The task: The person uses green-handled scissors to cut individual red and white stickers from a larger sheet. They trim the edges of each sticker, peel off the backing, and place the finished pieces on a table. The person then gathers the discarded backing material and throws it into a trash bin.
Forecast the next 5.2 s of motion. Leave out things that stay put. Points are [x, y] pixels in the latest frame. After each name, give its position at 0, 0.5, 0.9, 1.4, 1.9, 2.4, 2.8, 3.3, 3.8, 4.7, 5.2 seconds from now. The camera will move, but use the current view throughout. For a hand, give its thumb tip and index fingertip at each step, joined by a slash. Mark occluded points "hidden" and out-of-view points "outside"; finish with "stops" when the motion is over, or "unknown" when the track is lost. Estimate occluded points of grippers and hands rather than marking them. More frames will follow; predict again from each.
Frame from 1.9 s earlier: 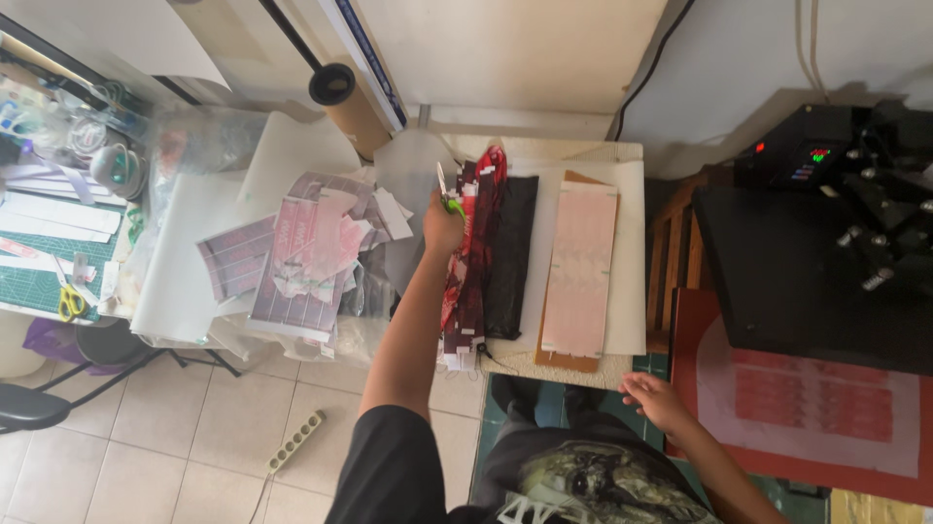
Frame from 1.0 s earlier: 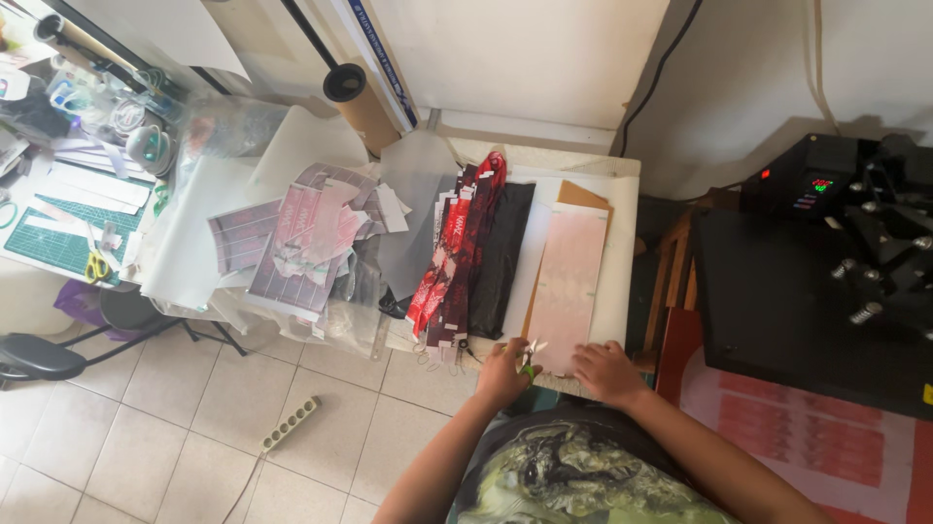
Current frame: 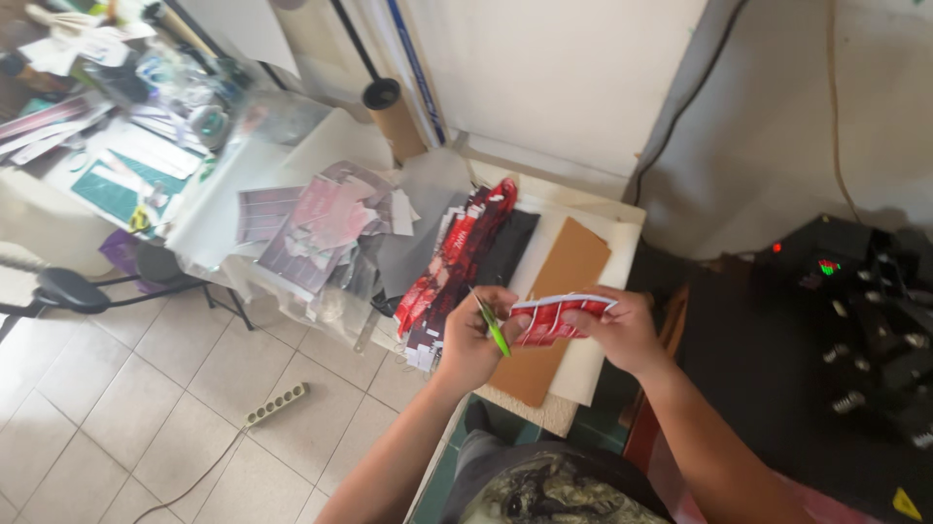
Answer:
green-handled scissors: [491, 325] [506, 386] [518, 369] [508, 356] [499, 375] [503, 373] [496, 383] [493, 382] [493, 384] [444, 331] [436, 308]
pale pink backing sheet: [566, 300] [580, 270] [585, 282] [574, 286] [563, 281] [552, 301] [526, 287] [502, 302] [494, 315] [520, 327] [526, 312]
red and white printed strips: [558, 320] [574, 322] [572, 331] [557, 336] [541, 328] [537, 343] [517, 326] [496, 328] [489, 335] [505, 383] [495, 354]
left hand: [524, 324]/[512, 303] [540, 400]/[524, 381] [553, 384]/[548, 377] [522, 368]/[517, 355] [508, 400]/[506, 374] [518, 388]/[512, 368] [509, 407]/[497, 379] [512, 406]/[509, 385] [510, 400]/[509, 391] [471, 310]/[445, 300] [477, 301]/[464, 283]
right hand: [568, 318]/[565, 299] [587, 305]/[583, 291] [583, 314]/[582, 301] [569, 317]/[569, 303] [570, 306]/[563, 302] [557, 324]/[547, 314] [563, 303]/[545, 295] [568, 315]/[529, 327] [559, 324]/[522, 335] [586, 301]/[556, 309] [561, 285]/[577, 256]

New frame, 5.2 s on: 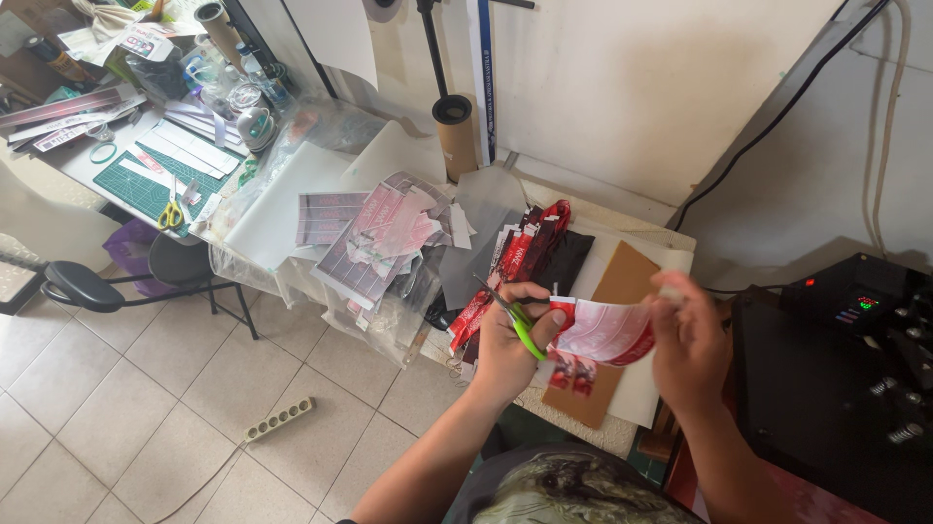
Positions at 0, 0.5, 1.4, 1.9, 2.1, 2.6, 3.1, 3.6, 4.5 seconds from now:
green-handled scissors: [515, 320] [527, 316] [528, 331] [515, 347] [512, 353] [484, 322] [493, 304] [498, 295] [542, 348]
pale pink backing sheet: [601, 329] [596, 361] [579, 318] [562, 328] [559, 326] [544, 307] [563, 277] [615, 264] [685, 274]
red and white printed strips: [579, 368] [562, 384] [566, 381] [565, 370] [552, 372] [550, 379] [554, 317] [549, 355] [582, 336]
left hand: [558, 315]/[544, 296] [567, 319]/[548, 292] [570, 332]/[554, 326] [557, 348]/[543, 338] [553, 349]/[537, 335] [519, 309]/[509, 293] [536, 291]/[516, 282] [531, 282]/[507, 265] [579, 367]/[571, 344]
right hand: [656, 302]/[665, 276] [604, 316]/[600, 308] [612, 319]/[644, 283] [592, 326]/[599, 287] [586, 326]/[596, 290] [620, 314]/[608, 325] [633, 340]/[623, 315] [599, 297]/[593, 286] [665, 295]/[667, 259]

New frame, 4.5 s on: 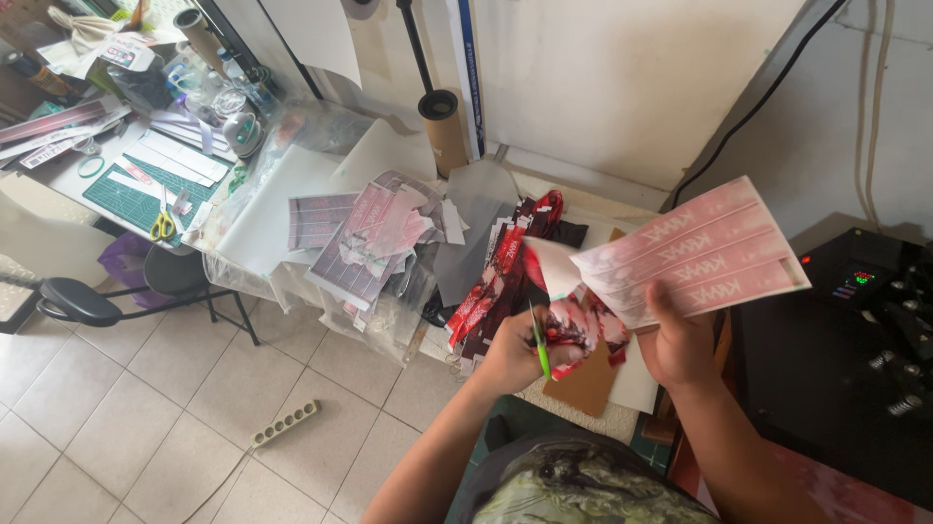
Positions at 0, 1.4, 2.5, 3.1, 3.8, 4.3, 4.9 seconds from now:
green-handled scissors: [539, 341] [539, 407] [532, 399] [533, 366] [539, 353] [522, 328] [532, 334]
pale pink backing sheet: [678, 259] [627, 310] [633, 330] [610, 343] [609, 365] [609, 364] [521, 279]
red and white printed strips: [579, 326] [548, 336] [543, 351] [541, 353] hidden hidden [574, 358]
left hand: [577, 357]/[568, 335] [576, 433]/[566, 396] [553, 424]/[548, 403] [563, 346]/[544, 333] [566, 343]/[547, 320] [553, 345]/[542, 322] [567, 340]/[555, 318]
right hand: [659, 282]/[660, 245] [619, 342]/[627, 305] [626, 349]/[630, 318] [619, 357]/[617, 330] [613, 359]/[611, 330] [615, 357]/[610, 336] [578, 350]/[578, 313]

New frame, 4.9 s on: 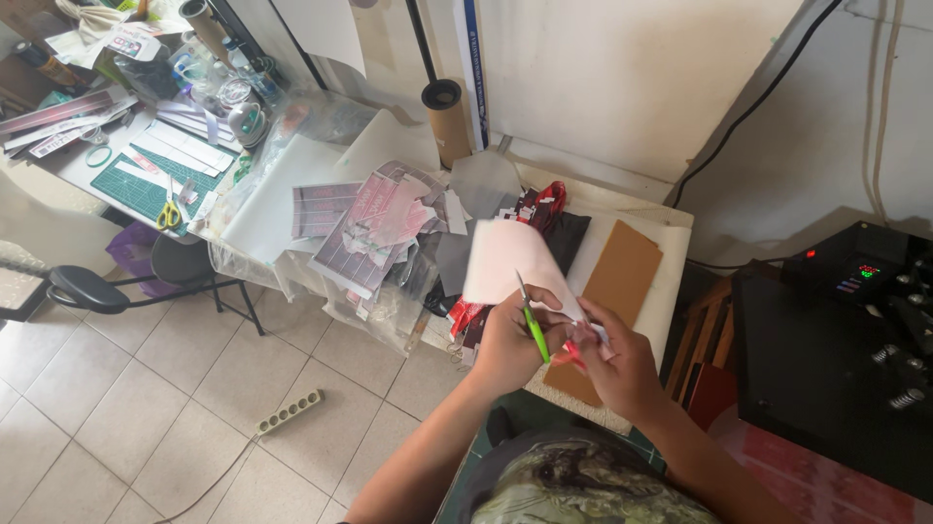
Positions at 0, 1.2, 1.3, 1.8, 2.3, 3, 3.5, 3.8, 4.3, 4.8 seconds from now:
green-handled scissors: [532, 323] [516, 298] [528, 296] [538, 310] [542, 305] [502, 288] [524, 294] [498, 311] [519, 293] [529, 333]
pale pink backing sheet: [522, 269] [611, 295] [604, 303] [597, 308] [613, 312] [592, 284] [585, 307] [579, 301] [584, 275] [615, 275]
red and white printed strips: [574, 348] [571, 323] [568, 313] [568, 292] [566, 334] [532, 269] [553, 283] [541, 300] [544, 276] [610, 330]
left hand: [568, 329]/[555, 308] [554, 293]/[525, 282] [563, 296]/[545, 285] [579, 315]/[548, 278] [578, 317]/[567, 292] [535, 275]/[532, 292] [555, 303]/[566, 281] [529, 327]/[545, 282] [548, 295]/[548, 276] [564, 330]/[536, 284]
right hand: [578, 340]/[579, 303] [585, 353]/[579, 335] [578, 353]/[573, 338] [589, 337]/[586, 321] [606, 341]/[600, 319] [586, 340]/[597, 316] [570, 348]/[557, 332] [584, 345]/[575, 333] [574, 321]/[557, 319] [595, 302]/[586, 310]

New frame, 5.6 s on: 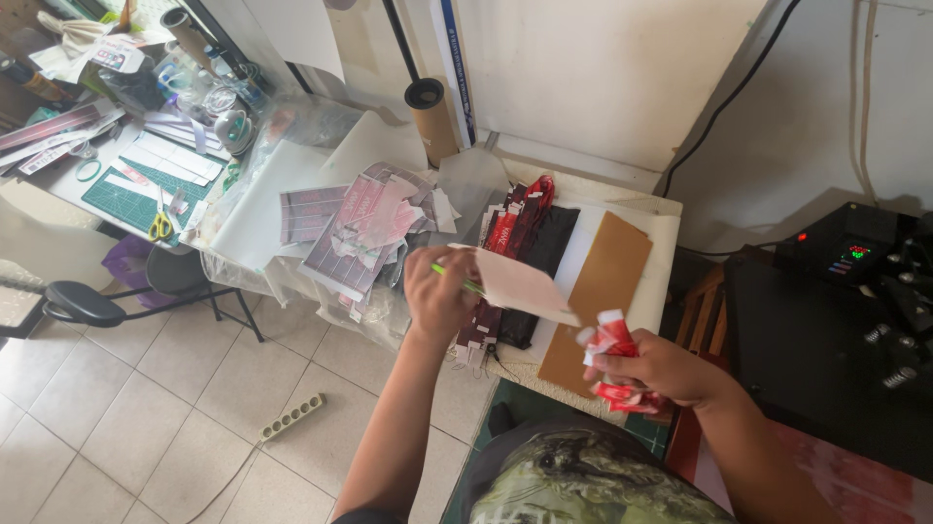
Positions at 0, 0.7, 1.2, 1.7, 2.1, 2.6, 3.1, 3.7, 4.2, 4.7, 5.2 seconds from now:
green-handled scissors: [458, 279] [555, 285] [646, 333] [566, 340] [562, 343] [569, 338] hidden hidden [571, 331] stops
pale pink backing sheet: [522, 287] [584, 327] [591, 332] stops
red and white printed strips: [618, 364] [739, 347] [734, 287] [704, 276] [785, 239] [688, 301] [608, 286] [574, 300] [512, 338] [481, 316] [485, 277]
left hand: [476, 265]/[471, 258] [563, 287]/[565, 278] [680, 341]/[683, 271] [595, 344]/[584, 329] [570, 361]/[565, 337] [564, 325]/[560, 318] [612, 305]/[622, 305] [566, 300]/[584, 296] [468, 283]/[476, 288] [470, 246]/[470, 246] [516, 215]/[507, 210]
right hand: [601, 360]/[597, 377] [734, 324]/[704, 320] [724, 276]/[693, 265] [791, 189]/[754, 191] [787, 197]/[752, 206] [706, 259]/[658, 221] [600, 278]/[610, 221] [582, 278]/[576, 236] [522, 364]/[506, 362] [486, 388]/[475, 383] [463, 333]/[470, 332]

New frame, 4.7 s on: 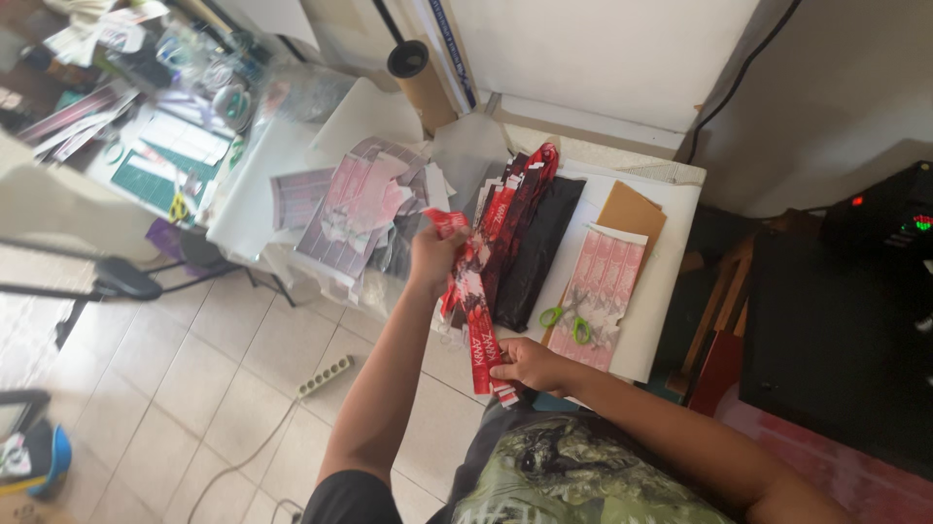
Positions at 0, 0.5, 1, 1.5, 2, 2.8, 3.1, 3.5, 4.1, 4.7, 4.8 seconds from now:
green-handled scissors: [569, 319] [569, 319] [577, 323] [572, 318] [558, 295] hidden hidden hidden hidden [545, 299] [545, 299]
pale pink backing sheet: [598, 300] [598, 300] [590, 316] [589, 318] [627, 314] [599, 321] [546, 316] [516, 305] [456, 262] [436, 252] [454, 235]
red and white printed strips: [471, 303] [480, 259] [486, 250] [486, 250] [486, 250] [486, 250] [486, 250] [486, 250] [486, 250] [486, 250] hidden
bunch of pink paper scraps: [360, 202] [360, 202] [360, 202] [360, 202] [360, 202] [360, 202] [360, 202] [363, 198] [339, 164] [405, 241] [416, 237]
left hand: [467, 224]/[468, 223] [519, 186]/[511, 181] [581, 336]/[577, 314] [583, 344]/[575, 293] [567, 306]/[554, 276] [581, 299]/[579, 274] [536, 292]/[536, 282] [404, 219]/[357, 193] [375, 194]/[356, 179] [445, 255]/[416, 242] [453, 257]/[415, 234]
right hand: [482, 371]/[472, 365] [462, 314]/[472, 310] [594, 348]/[630, 339] [585, 340]/[615, 340] [620, 321]/[623, 311] [611, 310]/[607, 298] [561, 297]/[557, 284] [537, 287]/[536, 275] [495, 246]/[488, 232] [485, 226]/[457, 218] [467, 242]/[466, 230]

